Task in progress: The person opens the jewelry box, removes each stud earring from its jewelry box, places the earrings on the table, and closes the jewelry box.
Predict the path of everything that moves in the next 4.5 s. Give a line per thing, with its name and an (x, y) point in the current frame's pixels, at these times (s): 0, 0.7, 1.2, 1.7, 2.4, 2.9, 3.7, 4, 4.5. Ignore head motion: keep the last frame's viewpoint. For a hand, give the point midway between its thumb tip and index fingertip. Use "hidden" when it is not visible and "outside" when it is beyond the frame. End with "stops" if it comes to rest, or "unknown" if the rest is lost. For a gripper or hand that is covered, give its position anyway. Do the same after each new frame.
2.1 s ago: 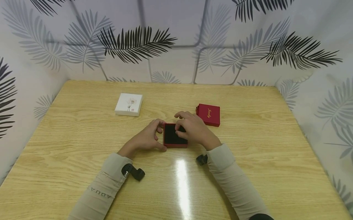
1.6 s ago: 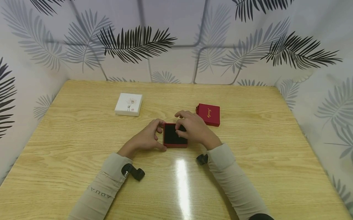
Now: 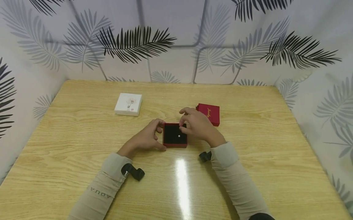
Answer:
small stud earring: (180, 127) (186, 125) (193, 125) (194, 125) (195, 125) (195, 125) (196, 126) (197, 127) hidden
right hand: (181, 126) (187, 125) (194, 125) (195, 124) (195, 125) (195, 125) (197, 126) stops

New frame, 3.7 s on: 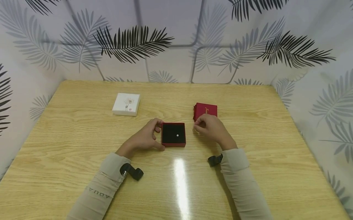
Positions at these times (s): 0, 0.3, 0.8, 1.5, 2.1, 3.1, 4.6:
right hand: (195, 126) (195, 126) (196, 126) (197, 125) (197, 124) (187, 125) (179, 133)

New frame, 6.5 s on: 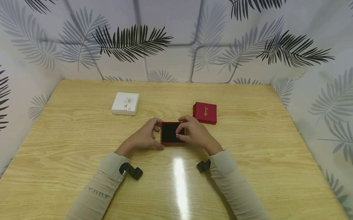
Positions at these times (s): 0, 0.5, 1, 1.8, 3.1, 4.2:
small stud earring: (177, 134) (177, 134) (177, 133) (181, 130) (199, 122) (202, 124)
right hand: (178, 134) (178, 133) (178, 133) (182, 129) (199, 121) (202, 123)

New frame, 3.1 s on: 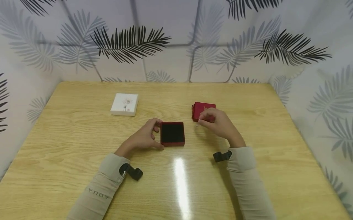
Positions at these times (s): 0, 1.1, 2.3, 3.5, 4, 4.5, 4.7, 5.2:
right hand: (198, 121) (202, 123) (199, 126) (199, 125) (200, 123) (201, 123) (203, 121) (203, 115)

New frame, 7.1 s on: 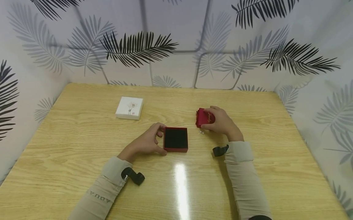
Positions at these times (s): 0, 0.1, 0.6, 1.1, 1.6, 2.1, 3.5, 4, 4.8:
red jewelry box lid with gold lettering: (207, 118) (207, 118) (207, 117) (206, 118) (206, 116) (205, 116) (199, 117) (198, 119) (194, 121)
right hand: (202, 118) (202, 118) (202, 118) (202, 119) (202, 118) (201, 118) (196, 119) (194, 120) (191, 121)

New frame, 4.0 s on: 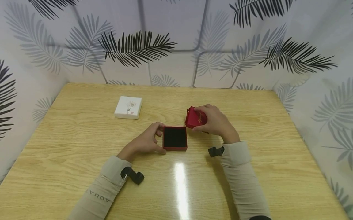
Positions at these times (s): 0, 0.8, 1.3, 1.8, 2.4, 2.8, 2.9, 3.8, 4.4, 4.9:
red jewelry box lid with gold lettering: (196, 118) (193, 120) (190, 122) (188, 123) (186, 125) (184, 127) (183, 127) (179, 130) (178, 131) (176, 133)
right hand: (193, 119) (190, 121) (187, 122) (185, 124) (183, 126) (181, 127) (181, 127) (177, 130) (175, 131) (174, 133)

